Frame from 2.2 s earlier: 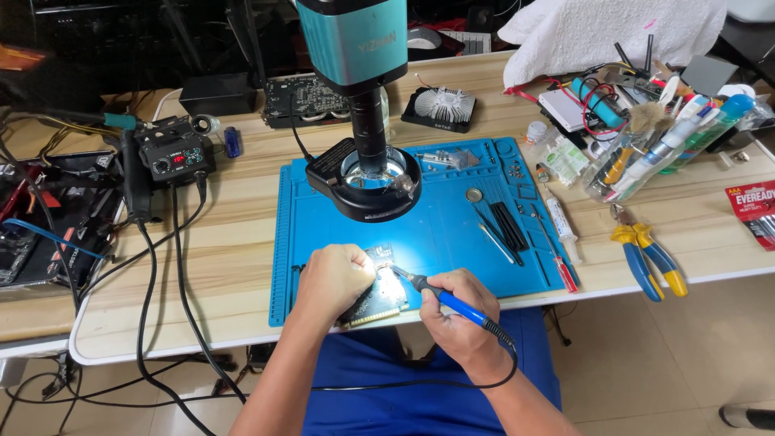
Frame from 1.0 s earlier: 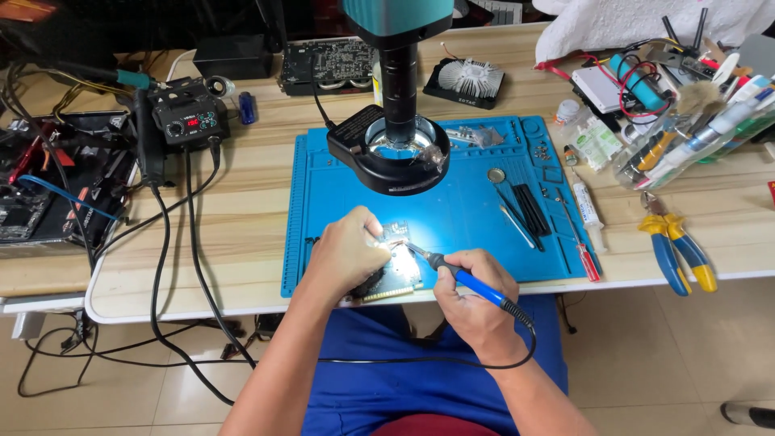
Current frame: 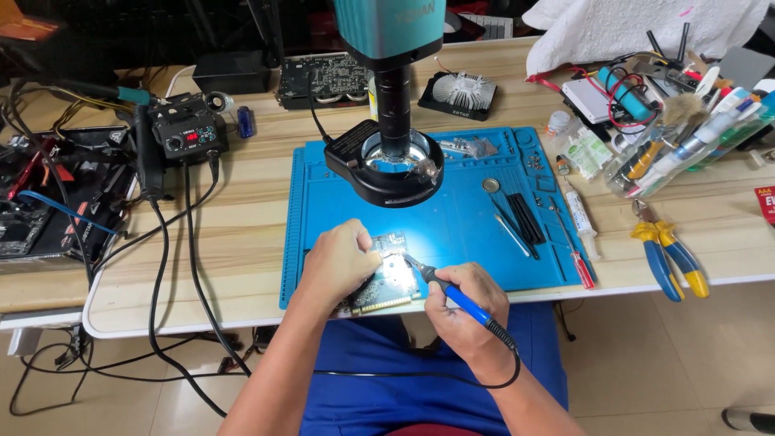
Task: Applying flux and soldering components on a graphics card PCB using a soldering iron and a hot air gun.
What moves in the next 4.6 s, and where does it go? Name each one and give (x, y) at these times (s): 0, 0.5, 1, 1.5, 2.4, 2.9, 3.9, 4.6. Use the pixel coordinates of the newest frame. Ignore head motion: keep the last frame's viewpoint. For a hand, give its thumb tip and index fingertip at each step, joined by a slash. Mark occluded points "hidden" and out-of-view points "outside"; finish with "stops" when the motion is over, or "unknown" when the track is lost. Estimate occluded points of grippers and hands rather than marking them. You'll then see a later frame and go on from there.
blue soldering iron: (449, 291) (450, 291) (451, 290) (452, 289) (454, 291) (453, 290) (503, 269) (485, 269)
small round spool of desoldering wick: hidden hidden hidden hidden hidden hidden (314, 257) (307, 219)
left hand: (373, 262)/(367, 252) (373, 263)/(367, 255) (372, 263)/(367, 254) (372, 264)/(366, 255) (370, 259)/(361, 258) (374, 259)/(361, 258) (334, 249)/(322, 251) (325, 213)/(317, 219)
right hand: (435, 279)/(438, 275) (434, 280)/(437, 277) (436, 278)/(437, 276) (436, 278)/(438, 277) (435, 281)/(438, 277) (435, 282)/(439, 277) (487, 263)/(499, 248) (476, 262)/(489, 249)

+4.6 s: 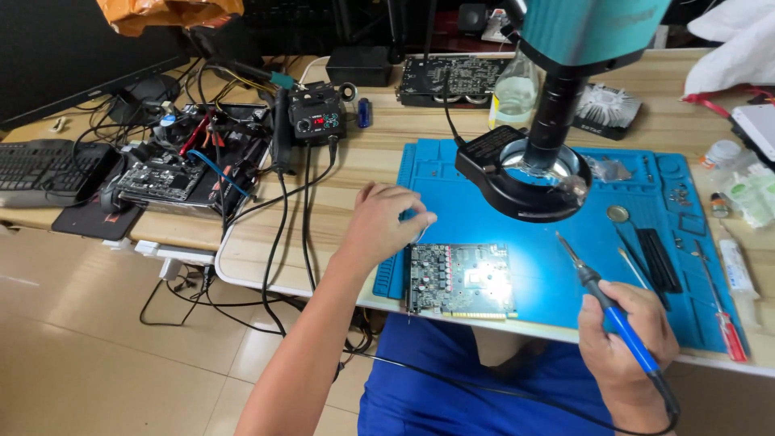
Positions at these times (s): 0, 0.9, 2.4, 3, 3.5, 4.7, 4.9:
blue soldering iron: (609, 310) (615, 296) (615, 298) (622, 304) stops
small round spool of desoldering wick: (409, 216) (403, 233) (352, 218) hidden hidden (448, 323) (453, 321)
yellow and blue cutting pliers: outside outside outside outside (584, 325) (510, 370) (514, 369)
left hand: (429, 213)/(419, 217) (385, 203)/(385, 200) (370, 227)/(370, 219) (466, 289)/(470, 302) (526, 344)/(522, 370) (479, 318)/(476, 332) (485, 317)/(481, 332)
right hand: (589, 297)/(608, 287) (595, 292)/(601, 274) (601, 323)/(632, 306) outside (557, 348)/(548, 341) (501, 398)/(482, 377) (507, 400)/(493, 388)

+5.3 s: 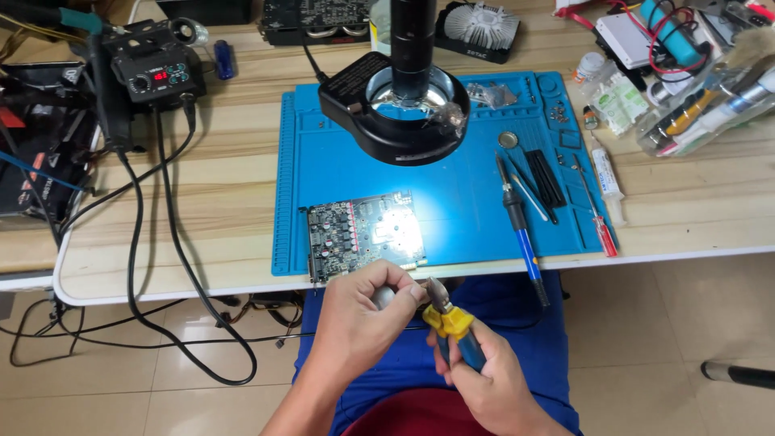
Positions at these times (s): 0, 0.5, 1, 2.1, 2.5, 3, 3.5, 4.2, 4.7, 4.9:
small round spool of desoldering wick: (384, 297) (386, 292) (380, 290) (301, 188) (311, 182) (323, 175) stops
yellow and blue cutting pliers: (455, 328) (459, 324) (451, 322) (402, 266) (455, 268) (630, 211) (685, 197) (732, 210) stops
flux syringe with white label: (607, 174) (607, 174) (607, 174) (607, 174) (607, 174) (607, 174) (607, 174) (607, 174) (650, 169) (575, 218)
left hand: (418, 286)/(409, 303) (422, 280)/(424, 292) (413, 276)/(418, 287) (330, 178)/(318, 198) (317, 154)/(317, 146) (357, 223)/(352, 229) (320, 225)/(321, 221) (316, 227)/(319, 225) (308, 226)/(310, 222) (398, 279)/(403, 263)
right hand: (451, 366)/(458, 362) (461, 359)/(437, 346) (449, 354)/(430, 342) (412, 296)/(405, 281) (479, 292)/(453, 279) (622, 233)/(643, 216) (672, 218)/(695, 207) (659, 194)/(664, 179) (658, 199)/(666, 189) (595, 257)/(609, 252)

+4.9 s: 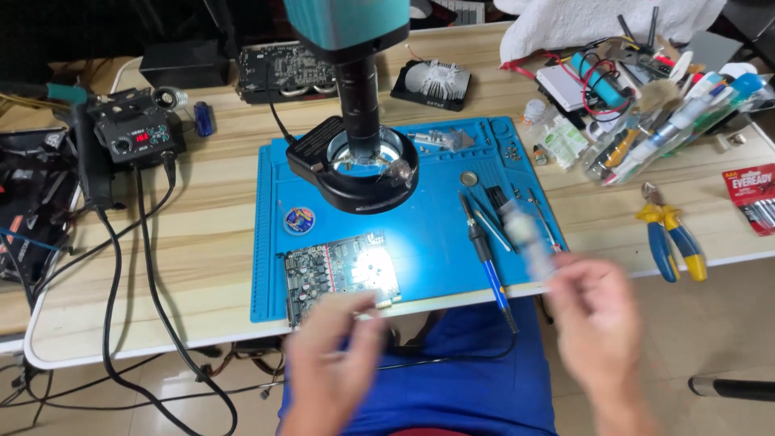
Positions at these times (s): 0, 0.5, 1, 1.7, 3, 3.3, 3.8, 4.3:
flux syringe with white label: (530, 245) (426, 310) (440, 301) (457, 340) (414, 309) (408, 304) stops
left hand: (372, 312)/(376, 297) (428, 315)/(424, 331) (413, 287)/(408, 272) (361, 197)/(352, 213) (410, 309)/(413, 343) (397, 296)/(411, 330) stops
right hand: (554, 279)/(565, 274) (440, 355)/(441, 342) (455, 341)/(458, 333) (486, 380)/(485, 375) (434, 372)/(419, 320) (420, 346)/(410, 303) (415, 338)/(405, 299) (418, 337)/(409, 297)

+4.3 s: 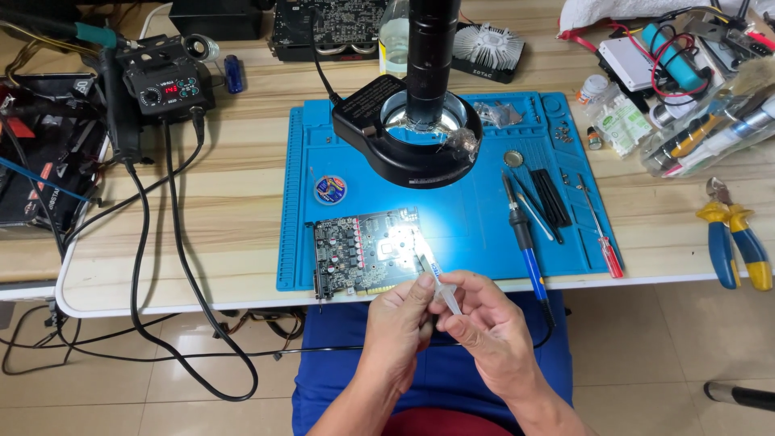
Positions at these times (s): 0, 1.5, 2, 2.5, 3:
flux syringe with white label: (436, 281) (620, 198) stops
black hot air gun: (120, 108) (115, 93) (119, 94) (108, 85) (94, 94)
left hand: (428, 272)/(438, 310) (151, 119)/(107, 121) (147, 122)/(96, 130) (121, 90)/(121, 115) (84, 103)/(99, 110)
right hand: (451, 322)/(441, 279) (616, 244)/(638, 208) (520, 290)/(546, 263) (530, 289)/(515, 269) (537, 283)/(537, 268)

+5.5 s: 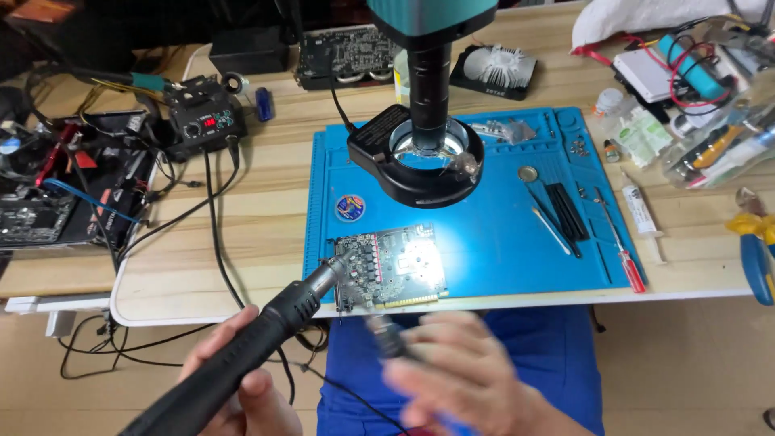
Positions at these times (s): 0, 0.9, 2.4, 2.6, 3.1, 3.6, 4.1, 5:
blue soldering iron: (406, 363) (491, 271) (493, 277) (493, 278) (494, 283) (496, 278) (506, 271) (508, 265)
black hot air gun: (236, 357) (264, 318) (285, 306) (288, 304) (290, 302) (292, 303) (306, 300) (331, 268)
left hand: (253, 375)/(225, 336) (322, 307)/(302, 268) (341, 299)/(326, 264) (344, 297)/(327, 263) (345, 296)/(331, 262) (346, 293)/(331, 262) (357, 294)/(344, 260) (383, 273)/(362, 245)
right hand: (401, 408)/(396, 375) (477, 266)/(473, 259) (479, 272)/(477, 265) (479, 272)/(477, 266) (482, 277)/(479, 271) (484, 272)/(482, 266) (497, 268)/(485, 247) (489, 253)/(487, 250)

